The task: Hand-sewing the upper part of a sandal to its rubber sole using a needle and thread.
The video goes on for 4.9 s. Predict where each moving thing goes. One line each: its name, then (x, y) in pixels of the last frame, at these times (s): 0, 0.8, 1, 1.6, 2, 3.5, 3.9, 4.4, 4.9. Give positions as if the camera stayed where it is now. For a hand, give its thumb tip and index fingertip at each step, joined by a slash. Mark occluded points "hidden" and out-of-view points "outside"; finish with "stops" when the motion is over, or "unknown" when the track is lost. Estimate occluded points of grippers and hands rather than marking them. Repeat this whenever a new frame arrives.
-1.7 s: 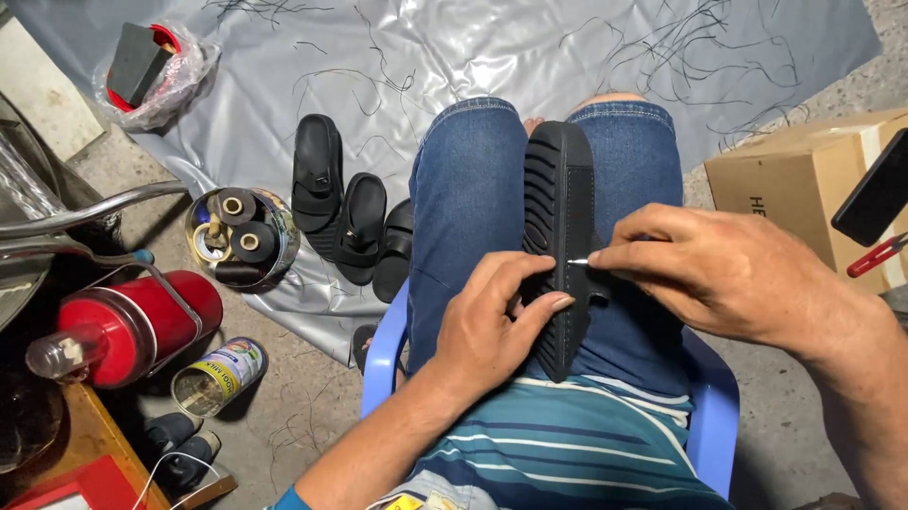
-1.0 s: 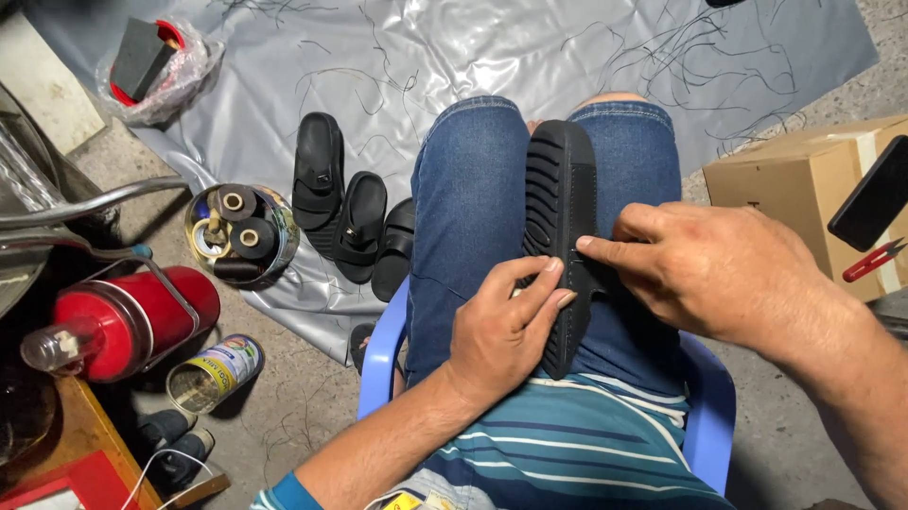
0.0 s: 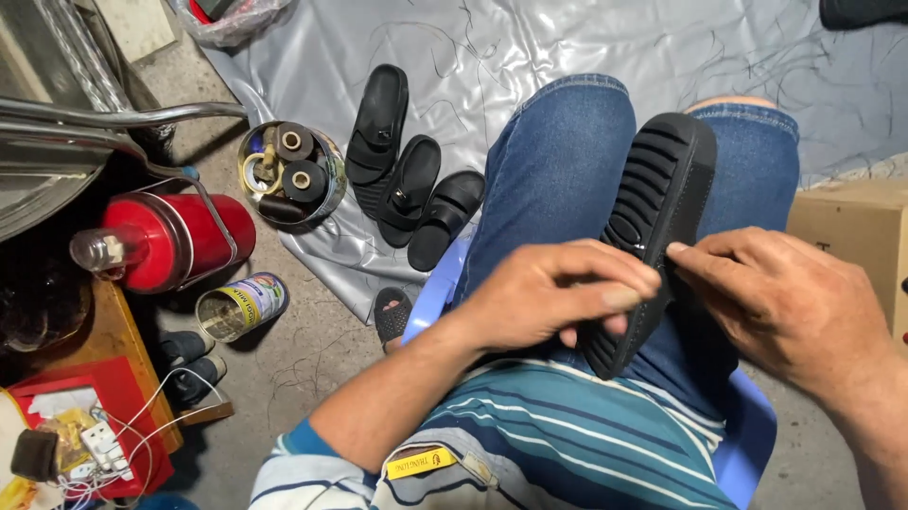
black rubber sandal: (653, 238) (664, 252) (668, 247) (668, 246) (677, 251) (680, 250) (672, 249) (661, 237) (652, 246)
sewing awl needle: (637, 249) (731, 291) (756, 303) (684, 300) hidden (682, 246) (677, 247) (665, 248) (649, 247)
black sewing thread: (624, 231) (712, 265) (712, 272) (676, 287) (680, 265) hidden hidden hidden (622, 234)
left hand: (623, 290)/(642, 286) (676, 294)/(699, 234) (679, 275)/(689, 258) (654, 312)/(666, 297) (625, 310)/(651, 247) (670, 293)/(664, 243) (664, 290)/(657, 248) (651, 287)/(651, 259) (582, 282)/(592, 276)
right hand: (694, 283)/(676, 251) (798, 309)/(746, 250) (743, 326)/(741, 232) (684, 292)/(695, 279) (856, 248)/(863, 197) (746, 273)/(697, 242) (744, 275)/(690, 241) (711, 269)/(682, 240) (705, 273)/(684, 244)

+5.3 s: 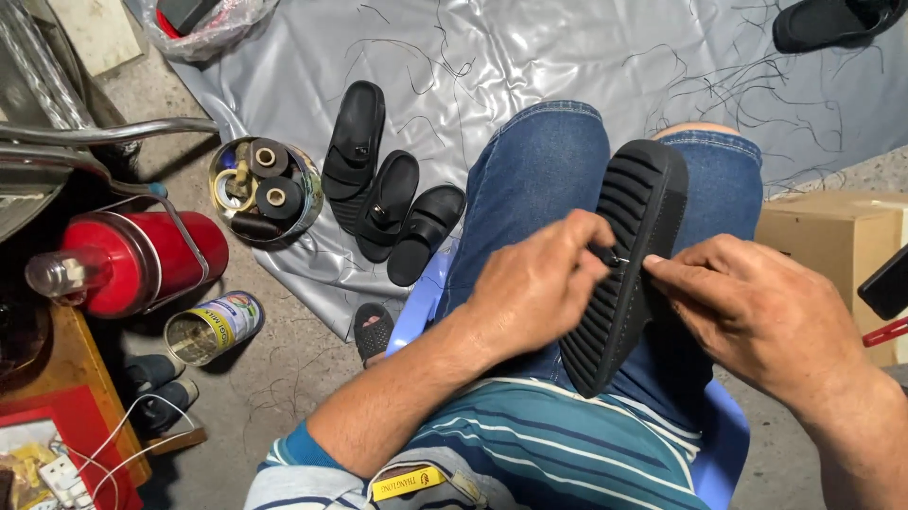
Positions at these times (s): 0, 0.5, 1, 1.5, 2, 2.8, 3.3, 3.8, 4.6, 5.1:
black rubber sandal: (627, 264) (638, 270) (648, 267) (644, 275) (666, 272) (650, 273) (647, 270) (646, 268) (648, 257) (653, 269)
sewing awl needle: (623, 261) (654, 277) (686, 294) (719, 311) (703, 265) (706, 277) (662, 261) (657, 265) (627, 252) (673, 267)
black sewing thread: (610, 255) (697, 267) (669, 283) (664, 282) (678, 260) (584, 227) (532, 209) (532, 209) (644, 246) (722, 255)
left hand: (597, 277)/(613, 248) (652, 298)/(673, 242) (653, 276)/(654, 274) (635, 323)/(637, 311) (611, 321)/(625, 321) (483, 196)/(481, 195) (643, 308)/(635, 259) (636, 312)/(642, 277) (617, 255)/(629, 234) (638, 283)/(673, 232)
right hand: (670, 297)/(649, 263) (786, 318)/(731, 260) (672, 312)/(673, 310) (695, 314)/(698, 311) (697, 265)/(701, 254) (740, 294)/(701, 255) (722, 277)/(671, 252) (698, 279)/(672, 256) (687, 279)/(664, 248) (781, 299)/(732, 244)

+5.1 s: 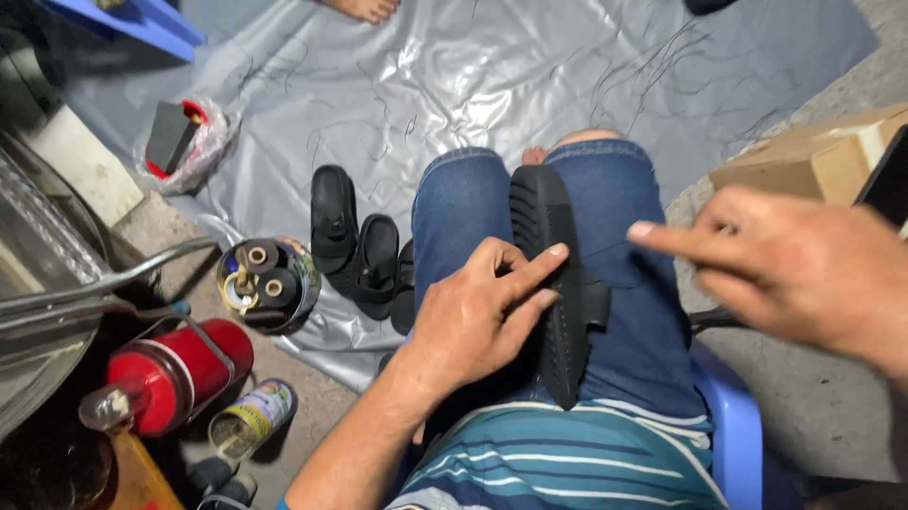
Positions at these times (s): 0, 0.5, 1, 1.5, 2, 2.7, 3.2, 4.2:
black rubber sandal: (550, 283) (572, 296) (567, 293) (563, 299) (557, 295) (544, 294) (539, 298) (549, 285)
sewing awl needle: (573, 275) (619, 281) (622, 295) (612, 275) (580, 250) (551, 272) (547, 272) (535, 278)
black sewing thread: (603, 255) (581, 276) (581, 297) (572, 287) (553, 235) hidden hidden hidden
left hand: (543, 299)/(558, 244) (561, 279)/(567, 273) (559, 322)/(565, 313) (518, 328)/(534, 315) (518, 319)/(531, 268) (450, 293)/(423, 257) (529, 322)/(512, 281) (549, 324)/(533, 293)
right hand: (691, 275)/(627, 236) (600, 295)/(585, 273) (600, 305)/(607, 306) (614, 282)/(602, 265) (578, 249)/(572, 240) (608, 288)/(554, 265) (604, 285)/(552, 263) (587, 280)/(563, 266)

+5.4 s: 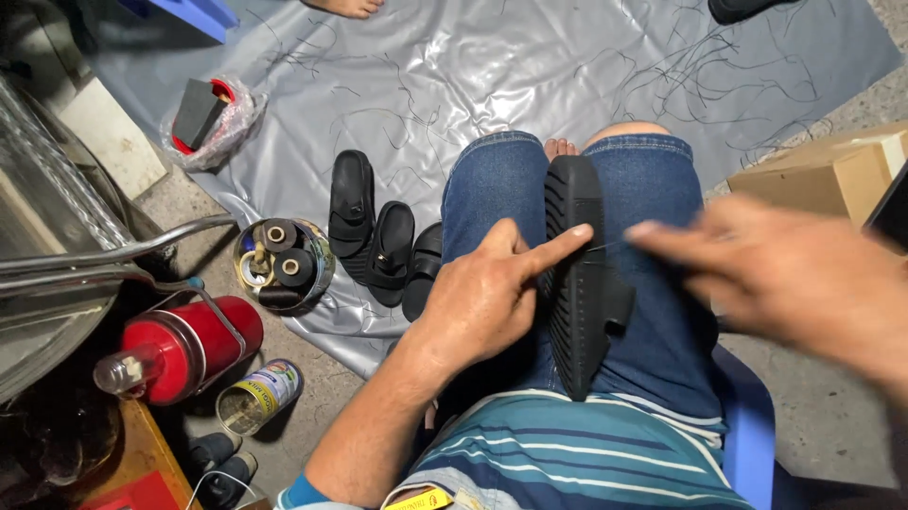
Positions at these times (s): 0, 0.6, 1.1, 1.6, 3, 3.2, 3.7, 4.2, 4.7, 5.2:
sewing awl needle: hidden (644, 258) (619, 267) (648, 249) (585, 245) (584, 245) (576, 243) (567, 242) (565, 243) (604, 249)
black sewing thread: (610, 245) (614, 256) (606, 297) (628, 270) hidden hidden hidden hidden hidden hidden
left hand: (524, 283)/(585, 230) (593, 265)/(596, 262) (580, 318)/(585, 308) (538, 292)/(546, 268) (576, 292)/(560, 246) (578, 287)/(559, 249) (578, 287)/(569, 257) (583, 289)/(573, 257) (539, 293)/(548, 288) (540, 278)/(595, 223)
right hand: (704, 274)/(645, 230) (642, 281)/(623, 227) (634, 290)/(641, 291) (632, 254)/(628, 232) (639, 265)/(595, 240) (642, 260)/(593, 237) (633, 275)/(602, 238) (606, 247)/(600, 232) (630, 266)/(599, 237) (637, 291)/(596, 242)

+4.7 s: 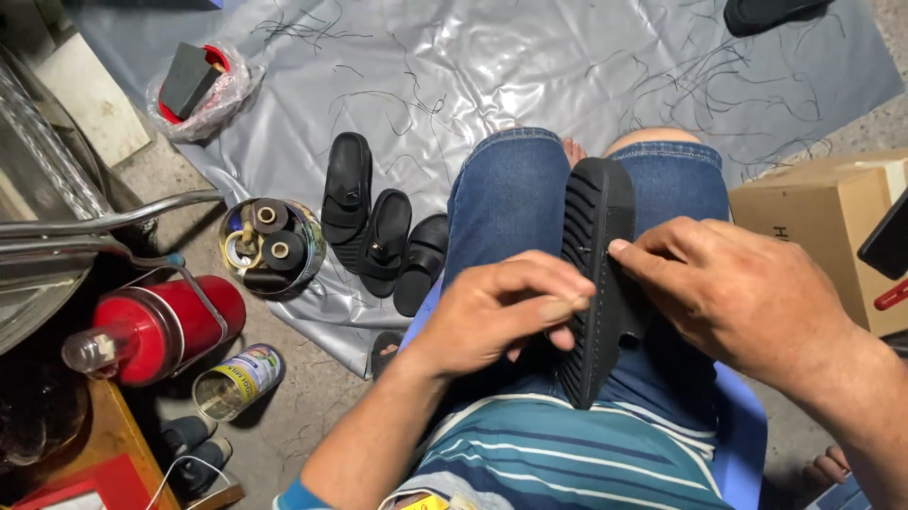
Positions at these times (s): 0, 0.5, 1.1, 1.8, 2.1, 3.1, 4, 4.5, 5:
black rubber sandal: (597, 278) (597, 289) (602, 303) (597, 293) (599, 293) (599, 293) (601, 286) stops
sewing awl needle: (585, 251) (626, 260) (680, 271) (693, 284) (691, 279) (682, 263) (616, 248) (616, 251) (600, 243)
black sewing thread: hidden hidden (647, 269) (633, 271) (634, 273) hidden hidden hidden (576, 269)
left hand: (564, 304)/(574, 299) (559, 286)/(622, 234) (623, 277)/(629, 270) (602, 329)/(613, 315) (571, 302)/(577, 255) (477, 258)/(510, 248) (601, 292)/(588, 256) (603, 293)/(602, 264) (524, 304)/(532, 297)
right hand: (651, 279)/(621, 247) (655, 304)/(615, 251) (705, 312)/(673, 239) (661, 288)/(664, 294) (754, 227)/(766, 176) (672, 293)/(660, 228) (677, 268)/(623, 238) (661, 263)/(625, 243) (668, 278)/(634, 244)

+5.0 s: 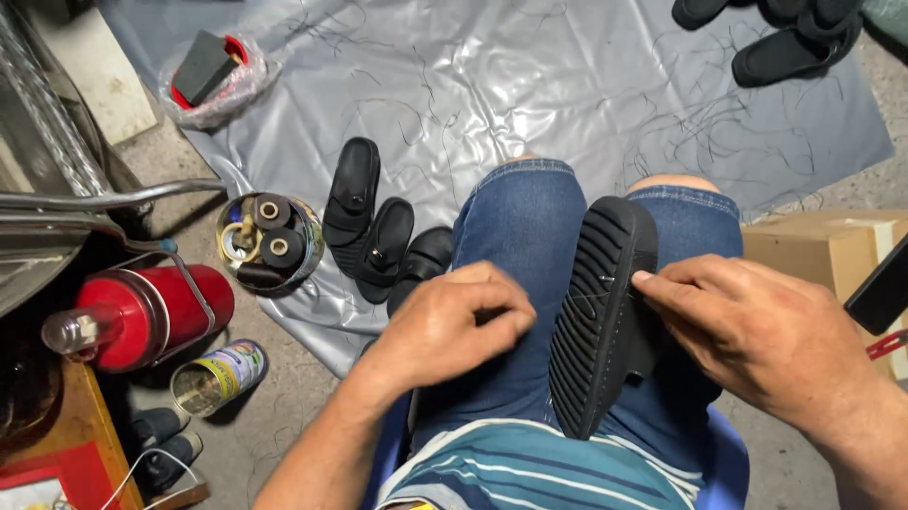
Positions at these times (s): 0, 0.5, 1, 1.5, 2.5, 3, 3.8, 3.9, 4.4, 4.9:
black rubber sandal: (603, 315) (609, 316) (614, 328) (632, 339) (656, 349) (626, 326) (621, 332) (620, 329) (619, 331) (618, 308)
sewing awl needle: (606, 278) (628, 292) (651, 307) (676, 322) (823, 166) (768, 129) (627, 283) (626, 275) (626, 280) (622, 270)
black sewing thread: (583, 302) (621, 297) (660, 292) (659, 312) (663, 308) hidden hidden hidden hidden hidden
left hand: (529, 330)/(537, 324) (589, 301)/(609, 263) (639, 326)/(652, 264) (644, 306)/(645, 298) (588, 349)/(605, 354) (573, 306)/(612, 263) (618, 331)/(607, 290) (614, 327)/(605, 290) (612, 327)/(606, 290) (618, 324)/(621, 295)
right hand: (669, 318)/(640, 282) (662, 313)/(636, 283) (756, 337)/(694, 278) (667, 347)/(645, 267) (797, 205)/(779, 226) (739, 162)/(731, 180) (687, 310)/(639, 274) (688, 307)/(637, 269) (685, 308)/(635, 272) (664, 292)/(645, 270)

